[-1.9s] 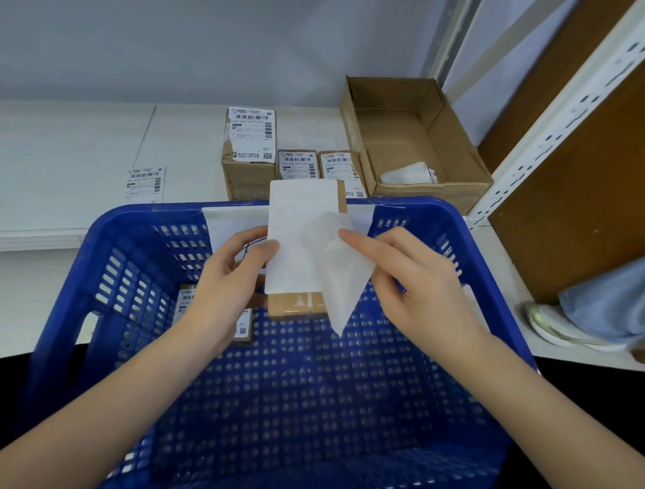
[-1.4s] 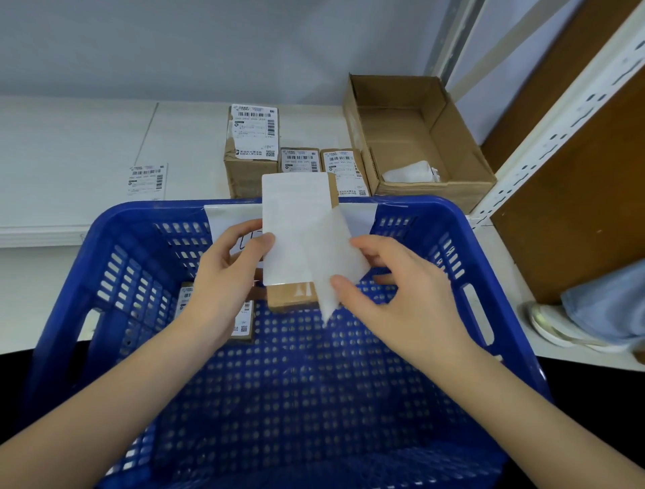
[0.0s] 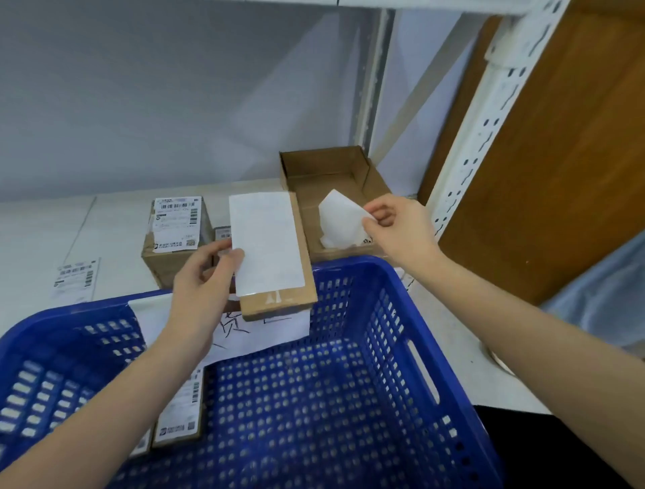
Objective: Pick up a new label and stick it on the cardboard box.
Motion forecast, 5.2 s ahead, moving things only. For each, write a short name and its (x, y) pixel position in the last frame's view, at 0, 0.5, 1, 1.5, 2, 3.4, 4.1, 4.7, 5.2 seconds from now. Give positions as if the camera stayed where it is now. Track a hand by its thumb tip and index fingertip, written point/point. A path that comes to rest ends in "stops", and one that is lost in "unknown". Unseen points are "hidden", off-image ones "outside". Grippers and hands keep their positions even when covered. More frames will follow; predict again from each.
small taped cardboard box: (272, 257) (301, 234) (302, 248) (297, 257) (270, 273) (219, 352) (233, 348) (223, 351) (209, 363)
new white shipping label: (267, 243) (296, 222) (297, 235) (292, 245) (266, 259) (211, 338) (180, 339) (174, 329) (185, 349)
translucent label backing paper: (343, 219) (357, 210) (355, 224) (375, 219) stops
left hand: (234, 246)/(231, 233) (271, 223)/(268, 222) (272, 238)/(275, 240) (266, 248)/(269, 250) (235, 260)/(238, 263) (176, 347)/(186, 333) (154, 333)/(158, 346) (156, 362)/(158, 389) (171, 362)/(184, 385)
right hand: (365, 219)/(360, 211) (376, 208)/(374, 202) (364, 220)/(368, 216) (351, 227)/(360, 235) (318, 231)/(323, 220) (247, 348)/(254, 308) (259, 339)/(237, 341) (232, 351)/(207, 357) (209, 358)/(197, 364)

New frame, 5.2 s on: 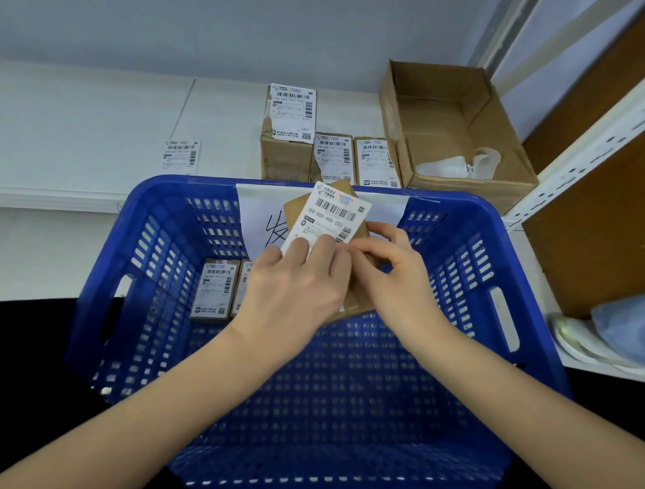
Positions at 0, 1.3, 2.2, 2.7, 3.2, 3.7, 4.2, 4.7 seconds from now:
small taped cardboard box: (338, 250) (359, 221) (359, 216) (359, 218) (361, 219) (362, 220) (396, 210) (362, 246)
new white shipping label: (322, 230) (315, 253) (318, 267) (312, 274) (311, 275) (309, 281) (286, 283) (306, 256)
left hand: (311, 238)/(315, 263) (304, 240)/(302, 244) (305, 259)/(304, 269) (301, 266)/(299, 278) (300, 270)/(297, 282) (297, 275)/(296, 289) (287, 276)/(277, 290) (290, 261)/(285, 264)
right hand: (335, 247)/(330, 247) (366, 262)/(350, 257) (388, 265)/(376, 269) (388, 269)/(375, 271) (394, 267)/(380, 272) (397, 272)/(381, 276) (414, 256)/(403, 257) (372, 262)/(374, 223)

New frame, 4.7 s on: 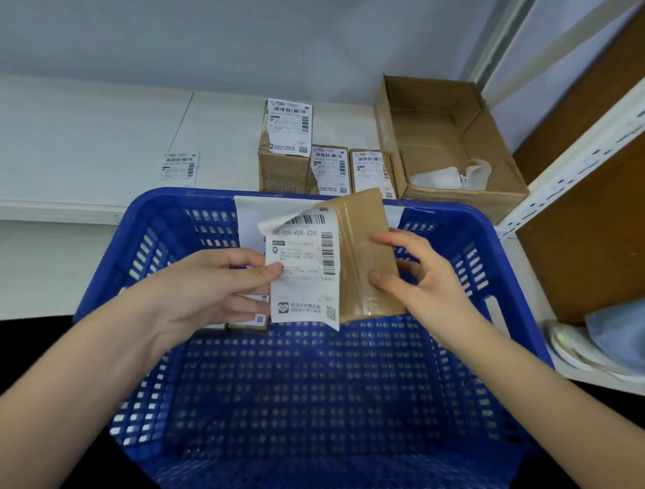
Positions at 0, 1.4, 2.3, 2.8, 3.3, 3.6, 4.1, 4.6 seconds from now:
small taped cardboard box: (358, 257) (325, 267) (322, 268) (321, 269) (329, 277) (334, 289) (337, 298) (336, 298)
new white shipping label: (303, 268) (322, 262) (322, 268) (321, 269) (328, 282) (332, 296) (335, 306) (335, 302)
left hand: (287, 274)/(283, 276) (301, 267)/(307, 270) (303, 272)/(305, 271) (304, 273)/(303, 275) (309, 279)/(307, 280) (313, 289)/(312, 293) (317, 298)/(315, 300) (315, 297)/(313, 300)
right hand: (368, 273)/(369, 235) (355, 270)/(348, 243) (344, 295)/(350, 248) (341, 304)/(348, 250) (346, 324)/(383, 201) (349, 321)/(363, 222) (371, 247)/(384, 249) (368, 252)/(365, 238)

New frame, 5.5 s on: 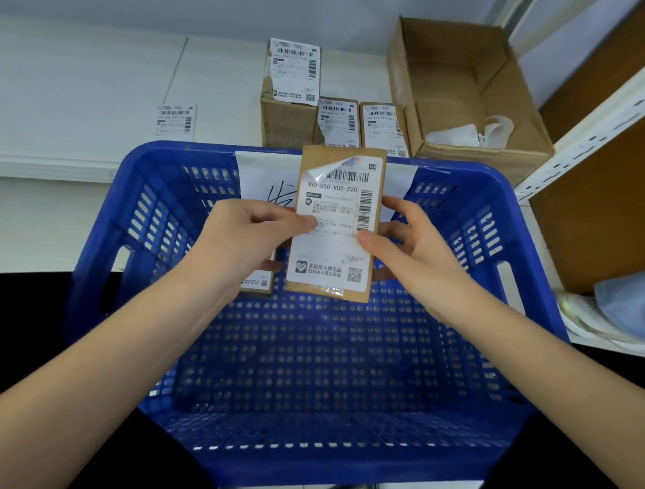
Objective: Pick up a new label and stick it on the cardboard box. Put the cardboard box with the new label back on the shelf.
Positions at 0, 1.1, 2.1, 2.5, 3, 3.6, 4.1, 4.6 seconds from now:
small taped cardboard box: (336, 224) (327, 245) (356, 212) (390, 176) (379, 213) (395, 229) (347, 177) (269, 166)
new white shipping label: (335, 224) (329, 245) (357, 209) (392, 172) (379, 213) (395, 229) (349, 174) (269, 161)
left hand: (312, 218)/(311, 222) (345, 233)/(355, 191) (366, 254)/(353, 192) (374, 268)/(381, 246) (373, 249)/(339, 164) (367, 249)/(349, 183) (321, 188)/(320, 147) (320, 185)/(242, 132)
right hand: (357, 235)/(374, 193) (344, 255)/(358, 205) (377, 222)/(385, 183) (412, 191)/(414, 166) (366, 232)/(416, 143) (398, 185)/(418, 174) (360, 222)/(374, 180) (285, 214)/(310, 168)

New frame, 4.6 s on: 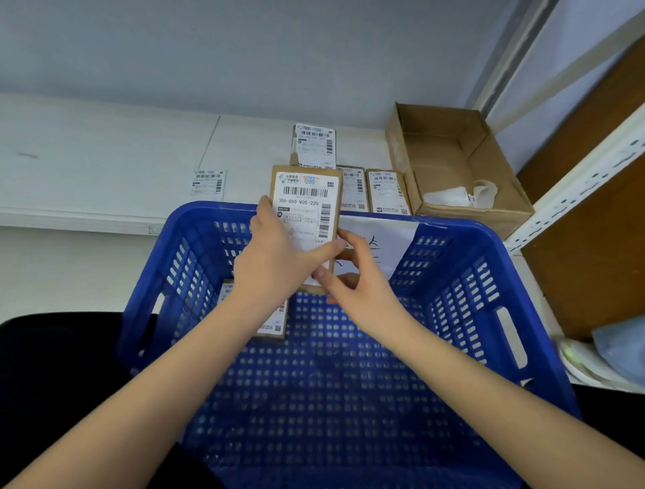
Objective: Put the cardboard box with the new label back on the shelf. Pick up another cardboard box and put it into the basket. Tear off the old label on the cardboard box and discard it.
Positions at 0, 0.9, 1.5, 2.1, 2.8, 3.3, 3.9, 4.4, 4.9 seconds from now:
small taped cardboard box: (304, 228) (236, 202) (255, 203) (298, 175) (307, 170) (311, 170) (314, 175) stops
new white shipping label: (304, 224) (234, 197) (254, 199) (300, 167) (308, 159) (313, 160) (315, 165) stops
worn cardboard box: (313, 153) (309, 164) (316, 166) (391, 187) (392, 214) (387, 219) (373, 257) (369, 271) (369, 283)
old worn shipping label: (315, 146) (306, 142) (313, 138) (395, 165) (398, 195) (392, 200) (376, 246) (376, 266) (376, 278)
left hand: (343, 242)/(278, 199) (272, 204)/(202, 173) (288, 207)/(224, 174) (329, 176)/(278, 156) (333, 163)/(291, 157) (331, 168)/(281, 144) (354, 285)/(355, 184) (367, 310)/(345, 221) (363, 322)/(340, 247)
right hand: (313, 265)/(332, 227) (283, 158)/(317, 134) (299, 158)/(322, 136) (370, 191)/(402, 159) (376, 217)/(403, 181) (376, 234)/(398, 185) (385, 298)/(374, 211) (366, 311)/(366, 245) (364, 299)/(363, 288)

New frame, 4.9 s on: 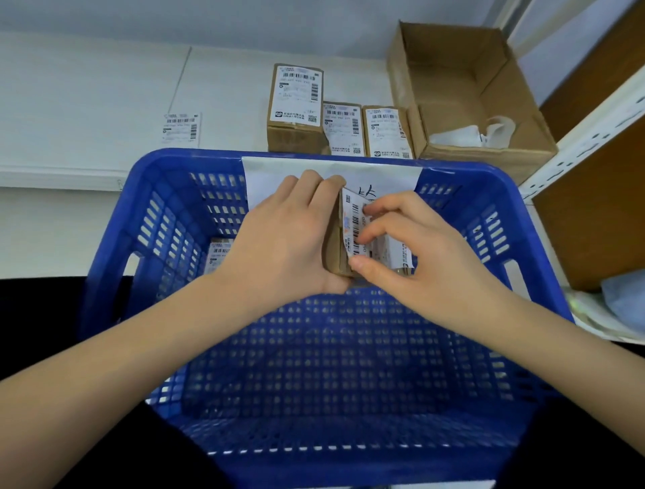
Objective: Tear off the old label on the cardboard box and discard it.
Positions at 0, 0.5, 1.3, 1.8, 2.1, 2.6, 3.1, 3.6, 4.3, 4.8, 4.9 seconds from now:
worn cardboard box: (363, 237) (363, 235) (367, 241) (364, 230) (361, 228) (360, 224) (358, 221) (363, 237) stops
old worn shipping label: (370, 231) (372, 225) (380, 239) (385, 227) (381, 229) (380, 227) (377, 224) (380, 238) (375, 244) (380, 241) (382, 240)
left hand: (354, 282)/(329, 195) (345, 283)/(332, 187) (342, 289)/(331, 203) (347, 276)/(324, 184) (345, 275)/(324, 182) (344, 272)/(323, 179) (344, 269)/(319, 178) (338, 290)/(325, 196) (341, 291)/(328, 204) (332, 293)/(325, 205) (330, 289)/(324, 202)
right hand: (355, 256)/(355, 243) (383, 234)/(385, 240) (368, 221)/(373, 230) (392, 211)/(384, 190) (385, 215)/(362, 201) (382, 210)/(362, 200) (403, 208)/(366, 198) (382, 256)/(373, 230) (373, 266)/(368, 259) (380, 258)/(389, 261) (377, 256)/(392, 256)

